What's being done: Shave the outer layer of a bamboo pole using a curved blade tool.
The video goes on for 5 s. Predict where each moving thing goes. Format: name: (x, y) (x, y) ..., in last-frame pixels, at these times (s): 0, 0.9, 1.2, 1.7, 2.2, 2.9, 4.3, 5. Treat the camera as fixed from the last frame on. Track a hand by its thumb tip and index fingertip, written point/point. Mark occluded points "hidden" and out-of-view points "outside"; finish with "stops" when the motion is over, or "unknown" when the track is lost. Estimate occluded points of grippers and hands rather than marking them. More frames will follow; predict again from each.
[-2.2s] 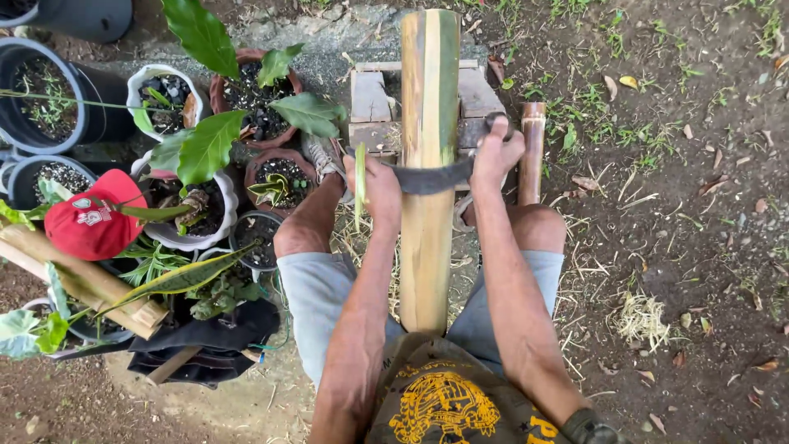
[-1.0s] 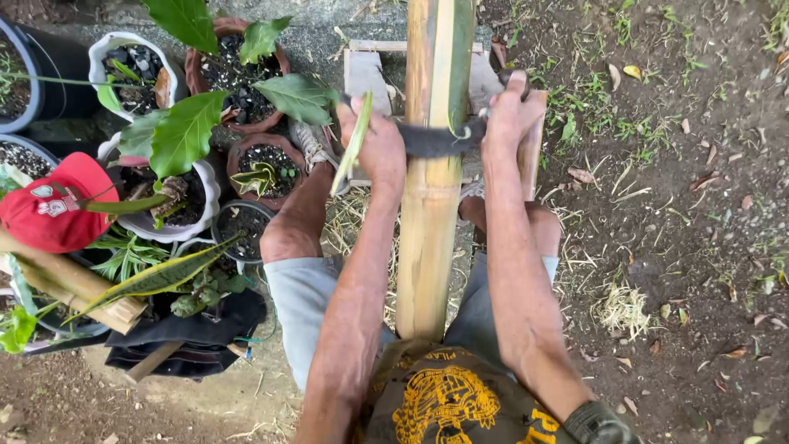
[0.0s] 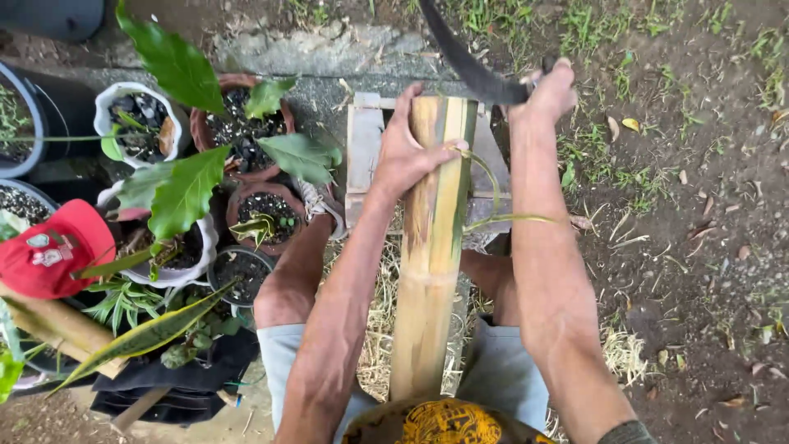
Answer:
curved dark blade knife: (483, 81) (451, 169) (459, 106) (455, 140) (465, 84) (435, 238) (442, 159) (453, 93)
left hand: (461, 141)/(421, 75) (379, 134)/(376, 128) (382, 64)/(392, 76) (383, 91)/(391, 97) (385, 29)/(394, 49) (356, 208)/(370, 216) (360, 126)/(377, 140) (383, 142)/(370, 160)
right hand: (564, 55)/(554, 61) (524, 96)/(508, 112) (546, 43)/(533, 58) (536, 75)/(519, 83) (555, 34)/(545, 51) (515, 177)/(508, 182) (534, 93)/(523, 106) (555, 23)/(540, 36)

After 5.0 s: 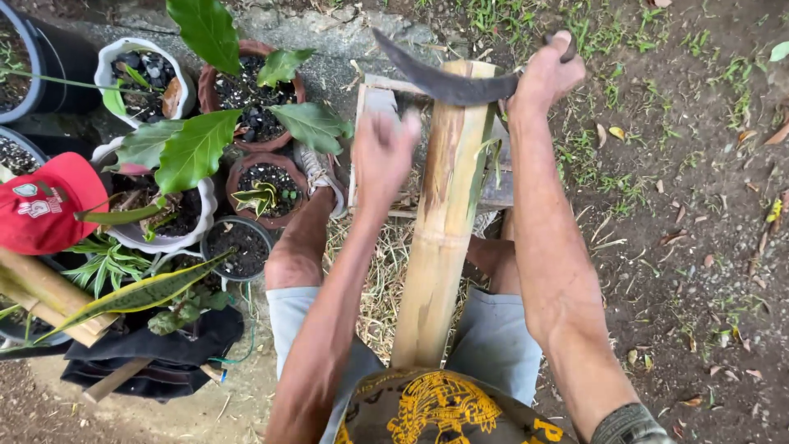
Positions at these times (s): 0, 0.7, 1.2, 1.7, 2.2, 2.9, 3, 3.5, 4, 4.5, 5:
curved dark blade knife: (466, 90) (458, 128) (453, 209) (449, 208) (456, 135) (460, 142) (452, 176) (461, 124) (442, 235) (451, 182) (463, 77)
left hand: (408, 118)/(391, 137) (463, 282)/(425, 241) (403, 200)/(396, 191) (385, 171)/(390, 182) (390, 96)/(395, 108) (393, 100)/(393, 107) (392, 139)/(391, 144) (393, 84)/(395, 94) (375, 201)/(379, 208) (380, 150)/(386, 161) (391, 37)/(398, 49)
right hand: (564, 33)/(550, 45) (556, 79)/(540, 89) (537, 156)/(529, 162) (524, 151)/(511, 162) (534, 84)/(518, 98) (536, 89)/(521, 101) (527, 117)/(514, 128) (538, 69)/(527, 76) (519, 175)/(509, 184) (529, 131)/(516, 143) (555, 24)/(541, 44)

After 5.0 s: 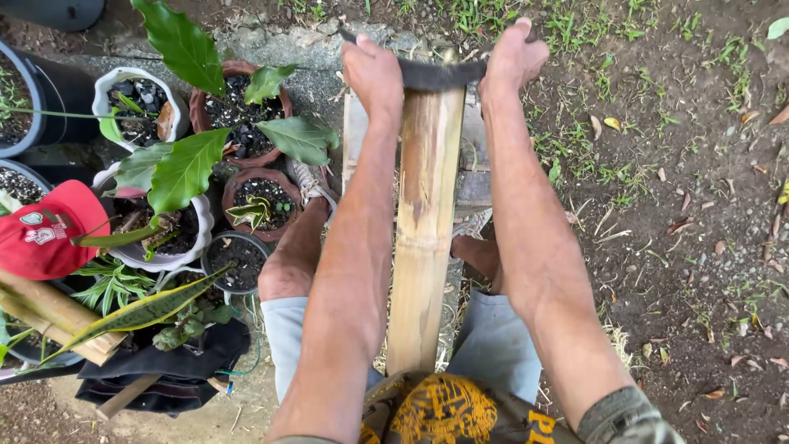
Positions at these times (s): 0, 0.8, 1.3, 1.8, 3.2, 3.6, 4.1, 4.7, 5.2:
curved dark blade knife: (438, 76) (422, 233) (427, 184) (434, 105) (424, 214) (427, 168) (444, 70) (432, 147) (427, 223)
left hand: (361, 41)/(370, 53) (349, 201)/(358, 208) (355, 156)/(360, 157) (357, 67)/(369, 79) (353, 179)/(366, 190) (354, 133)/(366, 147) (367, 39)/(381, 53) (360, 112)/(369, 123) (440, 297)/(423, 263)
right hand: (527, 17)/(516, 39) (498, 175)/(495, 177) (505, 131)/(499, 137) (524, 42)/(511, 62) (503, 158)/(498, 163) (512, 110)/(502, 124) (536, 5)/(527, 26) (516, 89)/(506, 100) (495, 147)/(485, 156)

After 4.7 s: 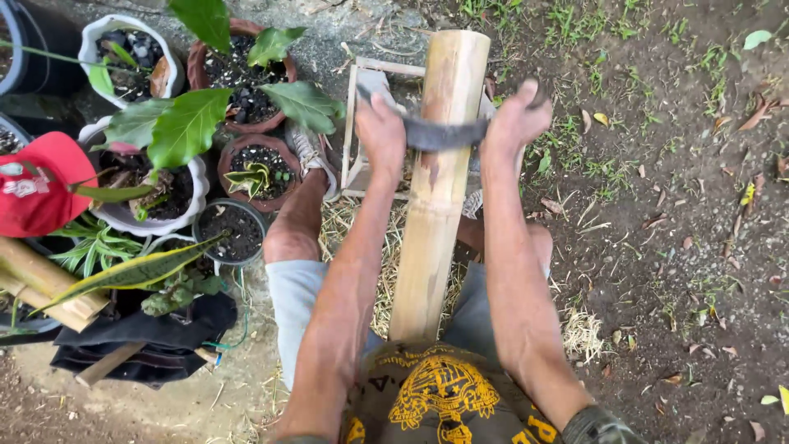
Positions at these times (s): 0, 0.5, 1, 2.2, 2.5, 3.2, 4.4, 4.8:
curved dark blade knife: (444, 136) (433, 210) (436, 205) (452, 173) (459, 131) (471, 91) (450, 181) (462, 137)
thick bamboo pole: (435, 189) (436, 204) (448, 196) (455, 184) stops
left hand: (376, 96)/(383, 108) (445, 281)/(428, 248) (445, 245)/(419, 222) (389, 135)/(391, 144) (392, 88)/(395, 99) (405, 46)/(402, 54) (385, 135)/(390, 145) (389, 88)/(394, 98)
right hand: (529, 84)/(518, 94) (504, 140)/(494, 147) (514, 150)/(508, 154) (524, 134)/(513, 141) (536, 91)/(522, 102) (556, 53)/(540, 62) (529, 143)/(521, 143) (547, 94)/(533, 107)

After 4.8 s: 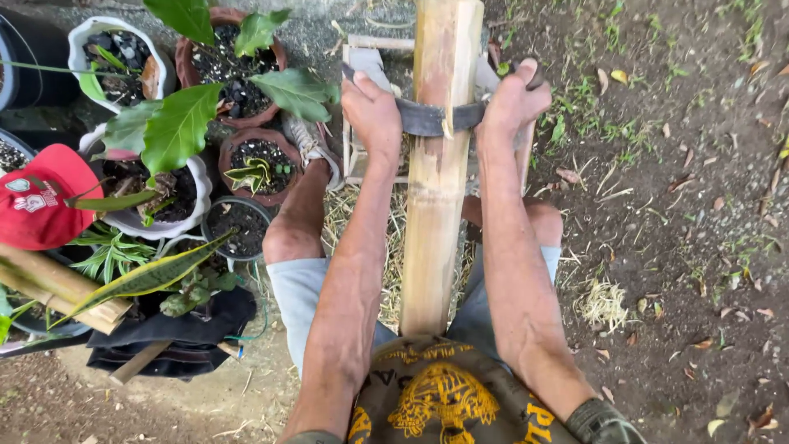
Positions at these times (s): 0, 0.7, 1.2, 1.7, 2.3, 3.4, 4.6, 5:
curved dark blade knife: (441, 120) (452, 19) (433, 177) (434, 167) (439, 72) (432, 191) (438, 155) (446, 63)
left hand: (359, 75)/(366, 85) outside (359, 143)/(372, 158) (359, 129)/(370, 143) (353, 36)/(370, 52) (361, 151)/(370, 162) (359, 112)/(369, 124) (361, 17)/(375, 33)
right hand: (530, 66)/(516, 81) outside (510, 120)/(507, 127) (516, 111)/(510, 120) outside/(523, 17) (513, 136)/(510, 142) (527, 100)/(517, 111) outside/(528, 16)

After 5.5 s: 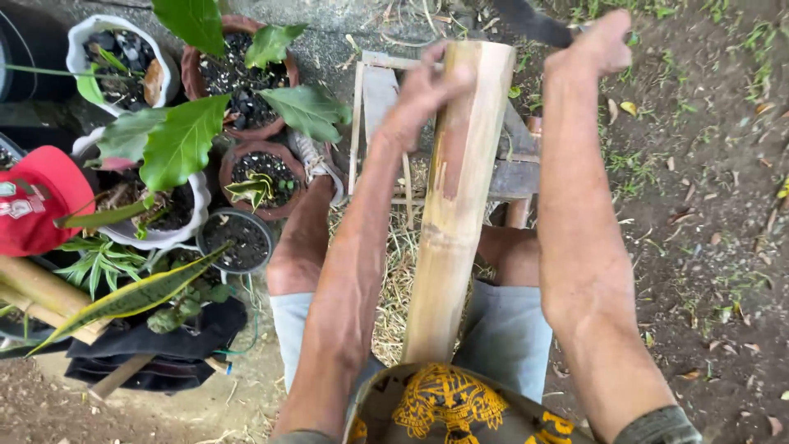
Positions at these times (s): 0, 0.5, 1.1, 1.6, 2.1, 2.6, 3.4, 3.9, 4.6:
curved dark blade knife: (540, 27) (518, 102) (450, 242) (452, 216) (456, 162) (466, 91) (452, 240) (455, 218) (468, 119)
thick bamboo pole: (452, 207) (446, 233) (474, 278) stops
left hand: (455, 46)/(440, 30) (486, 126)/(436, 74) (378, 206)/(378, 208) (369, 182)/(371, 181) (374, 128)/(383, 137) (386, 27)/(392, 41) (373, 204)/(381, 208) (373, 179)/(383, 187) (380, 65)/(388, 75)
right hand: (627, 10)/(608, 17) (618, 68)/(600, 73) (530, 184)/(517, 189) (536, 146)/(519, 160) (540, 95)/(524, 111) (558, 47)/(548, 65) (536, 190)/(522, 197) (548, 160)/(530, 169) (576, 51)/(560, 70)

